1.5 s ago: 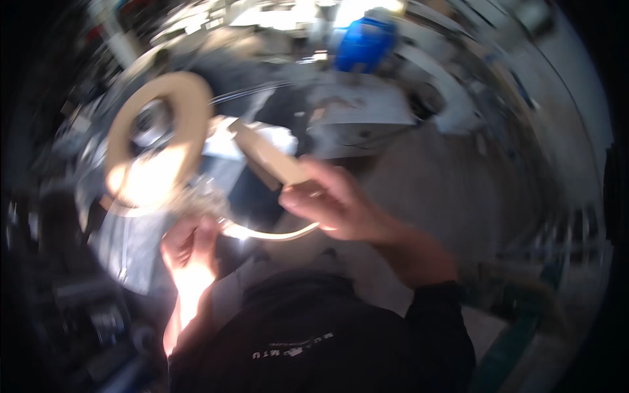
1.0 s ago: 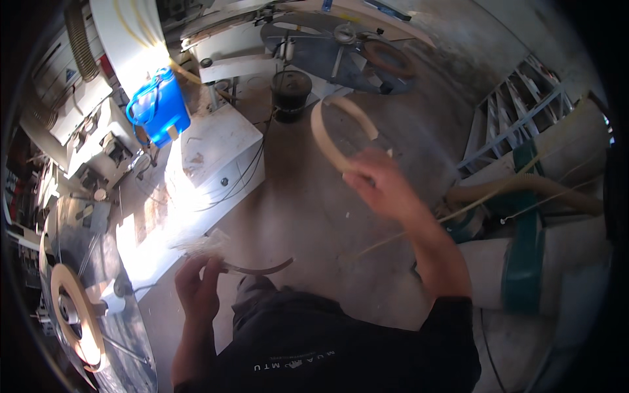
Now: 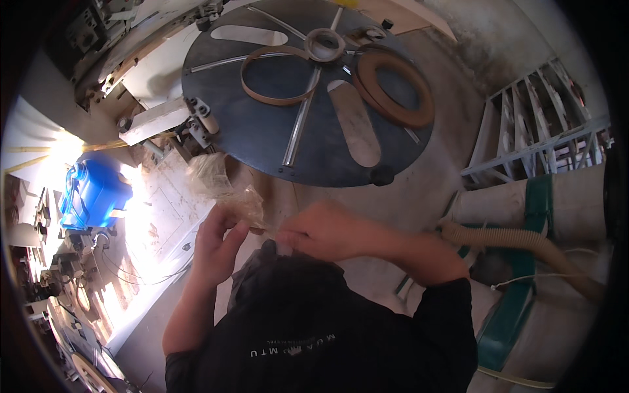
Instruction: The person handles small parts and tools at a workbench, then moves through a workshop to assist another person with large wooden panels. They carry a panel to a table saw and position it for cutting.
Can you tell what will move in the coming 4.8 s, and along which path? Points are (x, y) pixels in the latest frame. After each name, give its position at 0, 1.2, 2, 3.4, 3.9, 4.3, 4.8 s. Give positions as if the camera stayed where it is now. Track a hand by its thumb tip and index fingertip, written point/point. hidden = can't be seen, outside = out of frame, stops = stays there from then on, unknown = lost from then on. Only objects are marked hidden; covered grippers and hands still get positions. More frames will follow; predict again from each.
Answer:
short curved edge banding strip: (265, 231) (225, 229) (356, 88) (281, 117) (281, 117) hidden hidden
crumpled clear tape: (226, 187) (221, 207) hidden (267, 269) (387, 216) (345, 164) (343, 159)
left hand: (246, 223)/(249, 214) (188, 259)/(184, 233) (196, 263)/(207, 260) (251, 270)/(276, 287) (249, 271)/(261, 279) (288, 291)/(291, 293) (320, 275)/(320, 277)
right hand: (282, 240)/(289, 241) (255, 233)/(246, 213) (376, 102)/(370, 113) (281, 269)/(274, 262) (393, 202)/(392, 202) (346, 160)/(344, 157) (345, 160)/(350, 159)

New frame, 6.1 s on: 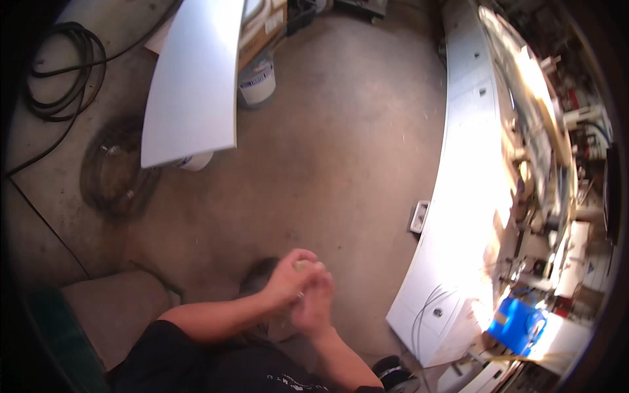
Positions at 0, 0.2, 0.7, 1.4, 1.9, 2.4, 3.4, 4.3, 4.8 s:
crumpled clear tape: (305, 266) (281, 213) (276, 12) outside outside hidden hidden hidden hidden
large roll of tan edge banding: (545, 108) (545, 108) (545, 108) (545, 108) (545, 108) (545, 108) (555, 108) (566, 98) (567, 92)
left hand: (319, 266)/(315, 260) (288, 193)/(282, 198) (252, 5)/(264, 8) outside outside outside outside (527, 50)/(522, 53) (539, 78)/(544, 84)
right hand: (296, 293)/(302, 272) (285, 248)/(290, 212) (280, 10)/outside outside outside outside (527, 74)/(529, 76) (543, 86)/(545, 86) (544, 80)/(549, 83)

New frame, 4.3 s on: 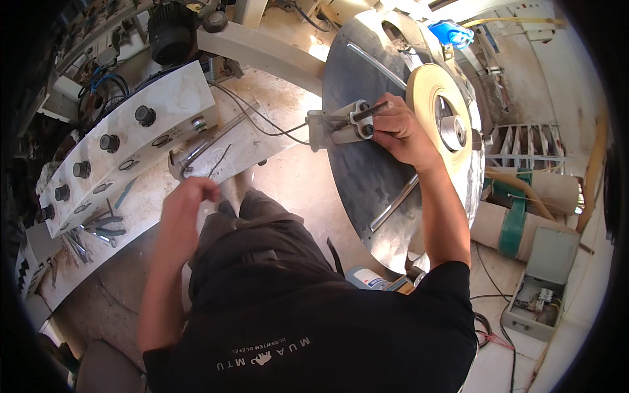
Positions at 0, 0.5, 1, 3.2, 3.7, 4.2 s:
left hand: (198, 187)/(214, 188) (319, 133)/(327, 116) (324, 138)/(332, 123) unknown
right hand: (366, 134)/(365, 128) (358, 134)/(366, 123) (381, 145)/(381, 141) (35, 216)/(35, 207) unknown

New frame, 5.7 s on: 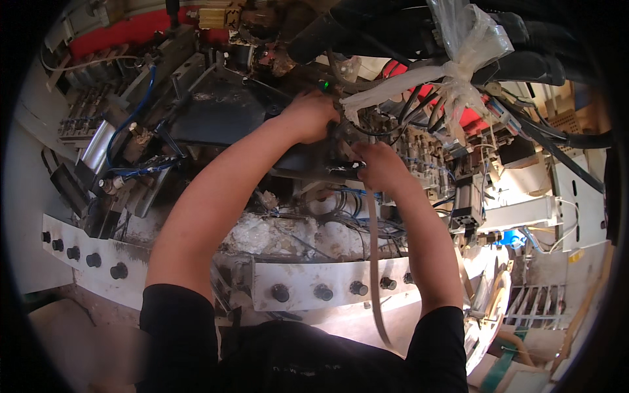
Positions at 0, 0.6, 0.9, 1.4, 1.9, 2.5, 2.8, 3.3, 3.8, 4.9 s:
large roll of tan edge banding: (374, 231) (362, 220) (372, 216) (349, 146) (388, 204) (387, 201) (391, 217) (387, 200) (384, 201) (365, 152)
left hand: (319, 128)/(334, 122) (319, 126)/(332, 121) (320, 125)/(329, 119) (312, 123)/(316, 115) (314, 123)/(317, 116) (325, 123)/(330, 121) (328, 128)/(336, 126) (324, 130)/(332, 127) (323, 125)/(326, 123) (315, 124)/(321, 124)
right hand: (364, 175)/(354, 150) (351, 158)/(351, 148) (343, 147)/(341, 141) (356, 156)/(348, 144) (361, 158)/(350, 141) (358, 146)/(358, 142) (377, 171)/(376, 155) (371, 165)/(359, 147) (352, 153)/(353, 142) (352, 152)/(350, 135)

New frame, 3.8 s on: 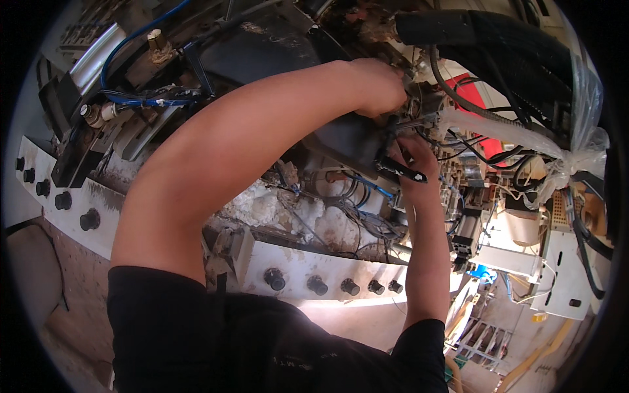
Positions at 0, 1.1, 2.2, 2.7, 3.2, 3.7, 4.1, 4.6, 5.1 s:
large roll of tan edge banding: (410, 211) (406, 155) (407, 205) (405, 197) (404, 203) (404, 209) (396, 176) stops
black lever handle: (404, 170) (404, 170) (404, 170) (407, 173) (401, 171) (410, 177) (371, 140) (364, 136) (366, 131)
left hand: (374, 111)/(377, 109) (366, 106)/(371, 108) (370, 110)/(376, 110) (395, 169)/(394, 147) (387, 176)/(386, 157) (411, 190)/(402, 180) (389, 140)/(374, 151) (375, 151)/(369, 140) (372, 149)/(368, 137)
right hand: (393, 151)/(398, 140) (391, 149)/(395, 131) (395, 145)/(394, 137) (394, 102)/(385, 121) (392, 104)/(383, 118) (384, 106)/(377, 117) (389, 109)/(380, 120) (394, 107)/(381, 120) (394, 105)/(382, 122)

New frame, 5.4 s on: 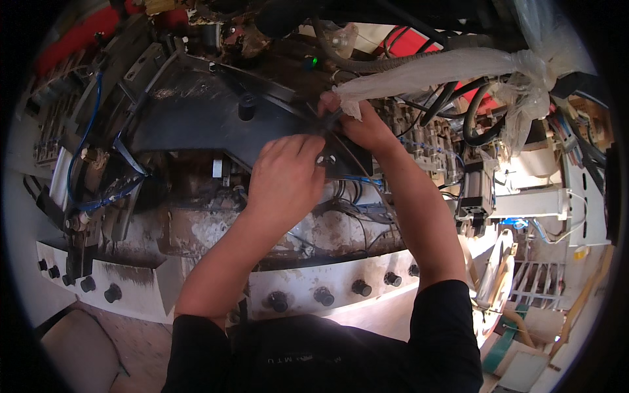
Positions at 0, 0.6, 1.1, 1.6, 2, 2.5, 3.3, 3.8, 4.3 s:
large roll of tan edge banding: (364, 172) (352, 159) (341, 139) (297, 112) (343, 138) (346, 145) (335, 133) (292, 98) (353, 86)
left hand: (318, 162)/(318, 144) (303, 176)/(327, 141) (296, 116)/(304, 112) (274, 98)/(275, 93) (307, 121)/(305, 115) (308, 118)/(307, 109) (294, 106)/(292, 97) (226, 295)/(224, 290) (175, 301)/(190, 302)
right hand: (327, 97)/(325, 112) (330, 108)/(320, 108) (340, 143)/(336, 131) (332, 137)/(331, 133) (342, 138)/(340, 132) (356, 148)/(359, 143) (360, 148)/(362, 144) (348, 134)/(351, 129) (389, 134)/(394, 135)

